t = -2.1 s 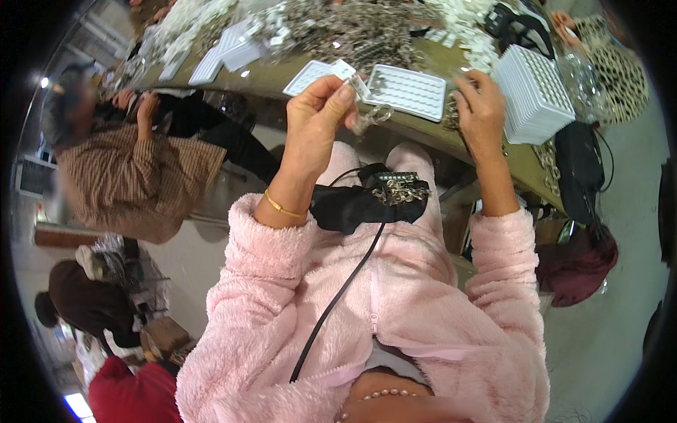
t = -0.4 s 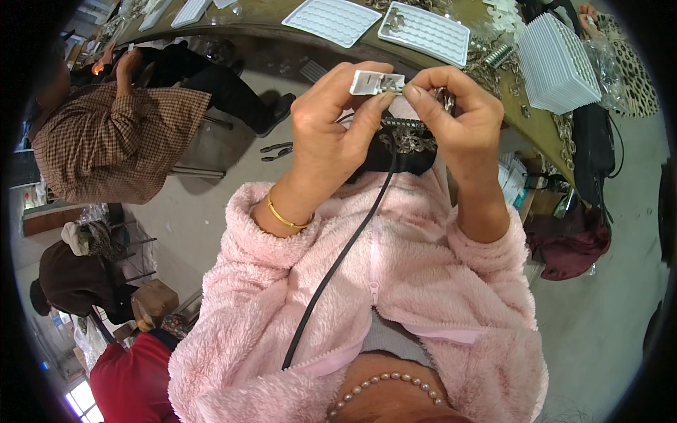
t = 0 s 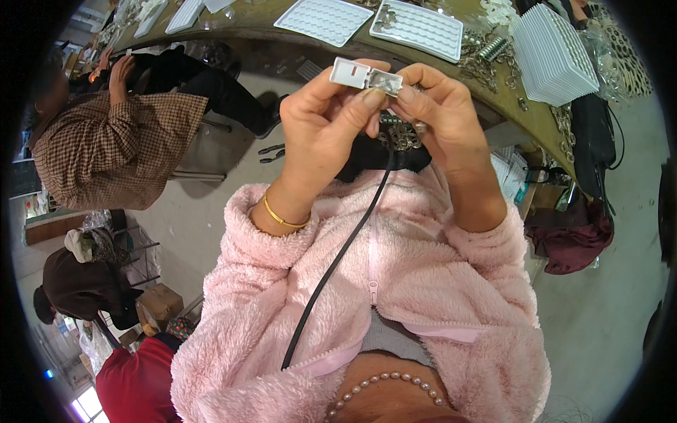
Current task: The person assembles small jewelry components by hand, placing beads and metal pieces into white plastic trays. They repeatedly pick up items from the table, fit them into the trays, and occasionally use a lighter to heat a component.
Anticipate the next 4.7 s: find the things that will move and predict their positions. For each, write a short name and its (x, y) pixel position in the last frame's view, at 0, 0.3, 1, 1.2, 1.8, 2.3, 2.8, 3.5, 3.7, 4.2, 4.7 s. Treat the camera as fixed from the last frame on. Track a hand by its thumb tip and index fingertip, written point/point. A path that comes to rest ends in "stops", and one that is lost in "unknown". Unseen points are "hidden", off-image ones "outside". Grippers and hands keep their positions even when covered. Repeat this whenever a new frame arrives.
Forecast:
white hinged battery case with LED string: (367, 77) (375, 74) (368, 70) (340, 63) (325, 66) (321, 61) (323, 58) (335, 56) (338, 59) (339, 77) (322, 67)
left hand: (381, 94)/(385, 71) (370, 89)/(385, 79) (370, 88)/(377, 78) (345, 78)/(353, 67) (325, 81)/(335, 76) (325, 79)/(331, 70) (319, 77)/(325, 72) (332, 77)/(341, 72) (338, 82)/(345, 76) (337, 90)/(342, 91) (318, 80)/(328, 81)
right hand: (399, 97)/(392, 91) (385, 101)/(402, 78) (371, 94)/(376, 85) (370, 67)/(370, 56) (392, 19)/(403, 19) (389, 17)/(389, 11) (385, 15)/(389, 13) (346, 66)/(350, 57) (344, 69)/(348, 60) (352, 79)/(351, 75) (382, 4)/(384, 5)

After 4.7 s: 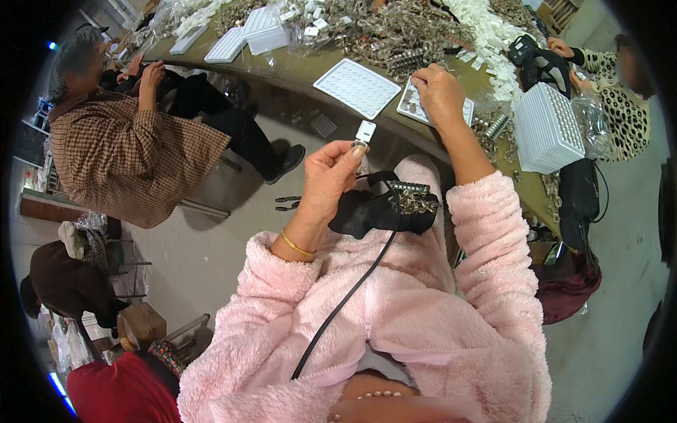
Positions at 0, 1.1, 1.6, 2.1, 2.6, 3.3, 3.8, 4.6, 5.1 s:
white hinged battery case with LED string: (364, 137) (363, 140) (404, 182) (403, 159) (414, 175) (410, 171) (411, 175) (412, 178) (419, 188)
left hand: (360, 149)/(366, 150) (370, 161)/(370, 149) (394, 187)/(405, 183) (387, 160)/(404, 159) (396, 171)/(408, 167) (395, 171)/(406, 166) (397, 172)/(409, 169) (397, 175)/(409, 173) (408, 181)/(420, 181)
right hand: (414, 80)/(415, 79) (382, 156)/(377, 150) (406, 162)/(403, 160) (396, 169)/(397, 149) (419, 193)/(427, 176) (494, 178)/(513, 167) (486, 162)/(511, 153) (487, 179)/(502, 160) (509, 184)/(510, 180)

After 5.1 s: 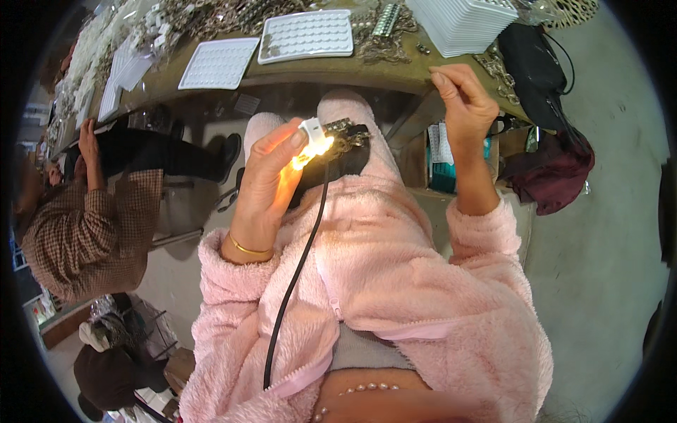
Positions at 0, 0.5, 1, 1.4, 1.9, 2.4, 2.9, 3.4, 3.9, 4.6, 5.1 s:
white hinged battery case with LED string: (313, 131) (297, 132) (287, 128) (298, 136) (306, 127) (318, 121) (274, 108) outside hidden hidden hidden
circuit board strip with bundled LED wires: (382, 30) (382, 30) (382, 30) (382, 30) (382, 30) (382, 30) (370, 30) (365, 27) (359, 28) (371, 28) (375, 30)
left hand: (293, 131)/(314, 123) (291, 141)/(300, 110) (281, 134)/(294, 114) (285, 142)/(307, 136) (298, 128)/(314, 126) (317, 122)/(325, 125) (249, 102)/(281, 88) outside outside (352, 8)/(352, 15) (358, 12)/(356, 14)
right hand: (430, 79)/(429, 74) (321, 98)/(324, 100) (323, 109)/(319, 105) (317, 122)/(311, 117) (324, 119)/(323, 120) (330, 124)/(327, 116) (365, 31)/(367, 14) (359, 22)/(358, 7) (351, 23)/(354, 9) (372, 11)/(370, 1) (373, 13)/(371, 3)

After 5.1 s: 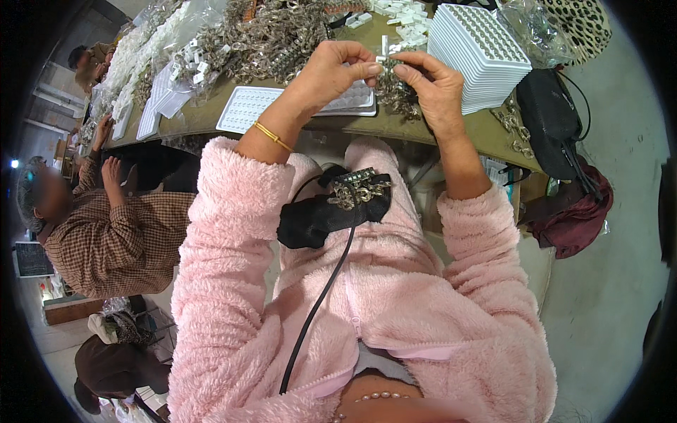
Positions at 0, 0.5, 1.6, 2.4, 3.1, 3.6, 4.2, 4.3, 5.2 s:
white hinged battery case with LED string: (384, 53) (383, 56) (305, 140) (313, 158) (325, 160) (329, 153) (334, 148) (319, 146) (290, 148)
left hand: (381, 69)/(379, 70) (385, 69)/(381, 64) (310, 149)/(315, 132) (316, 165)/(326, 151) (334, 170)/(330, 147) (325, 165)/(340, 155) (330, 171)/(336, 154) (320, 169)/(324, 151) (292, 164)/(301, 158)
right hand: (394, 70)/(393, 59) (391, 75)/(389, 61) (349, 133)/(347, 111) (351, 170)/(352, 168) (356, 165)/(359, 164) (342, 175)/(349, 156) (335, 176)/(337, 169) (324, 172)/(325, 166) (313, 95)/(318, 90)

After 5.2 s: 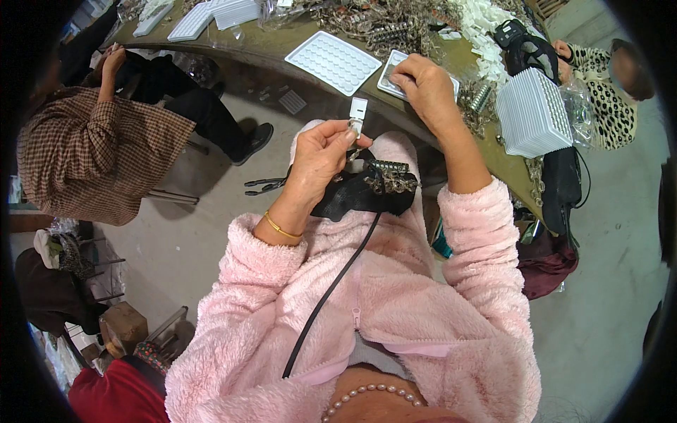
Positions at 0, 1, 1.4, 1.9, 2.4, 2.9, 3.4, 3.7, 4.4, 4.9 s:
white hinged battery case with LED string: (357, 115) (351, 107) (361, 101) (373, 106) (368, 115) (370, 106) (373, 108) (374, 110) (403, 155) (407, 144)
small white plastic case: hidden hidden hidden hidden hidden hidden hidden (345, 148) (366, 160) (381, 170)
left hand: (354, 131)/(361, 129) (349, 125)/(354, 122) (362, 120)/(366, 115) (372, 128)/(377, 123) (365, 127)/(372, 134) (370, 127)/(378, 123) (375, 130)/(382, 129) (376, 133)/(381, 129) (395, 156)/(404, 159) (391, 136)/(403, 150)
right hand: (392, 76)/(396, 74) (397, 71)/(392, 66) (390, 101)/(392, 90) (385, 121)/(380, 112) (405, 85)/(404, 79) (385, 117)/(384, 110) (385, 117)/(388, 111) (386, 125)/(388, 119) (412, 136)/(405, 133) (401, 153)/(412, 134)

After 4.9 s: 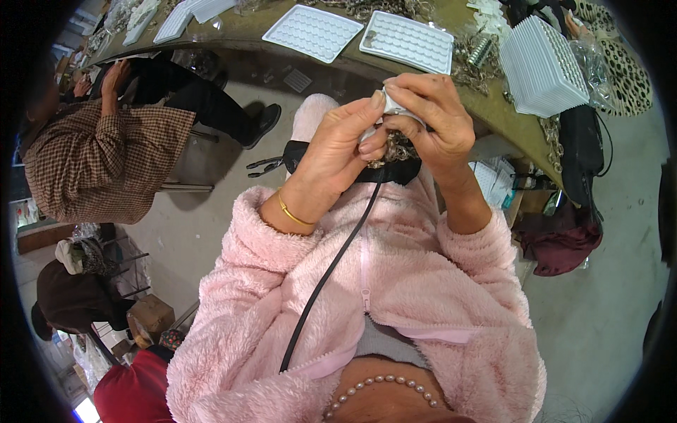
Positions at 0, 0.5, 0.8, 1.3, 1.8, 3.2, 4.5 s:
white hinged battery case with LED string: (392, 104) (398, 106) (394, 108) (401, 102) (412, 102) (416, 86) (401, 27)
small white plastic case: (368, 134) (374, 141) (369, 139) (382, 136) hidden hidden hidden
left hand: (375, 97)/(391, 111) (377, 102)/(391, 119) (373, 103)/(386, 109) (391, 99)/(404, 110) (403, 97)/(415, 110) (406, 80)/(411, 97) (415, 46)/(414, 29)
right hand: (388, 114)/(395, 91) (395, 112)/(400, 94) (395, 117)/(396, 95) (411, 108)/(413, 96) (419, 104)/(424, 96) (414, 91)/(423, 87) (432, 59)/(429, 26)

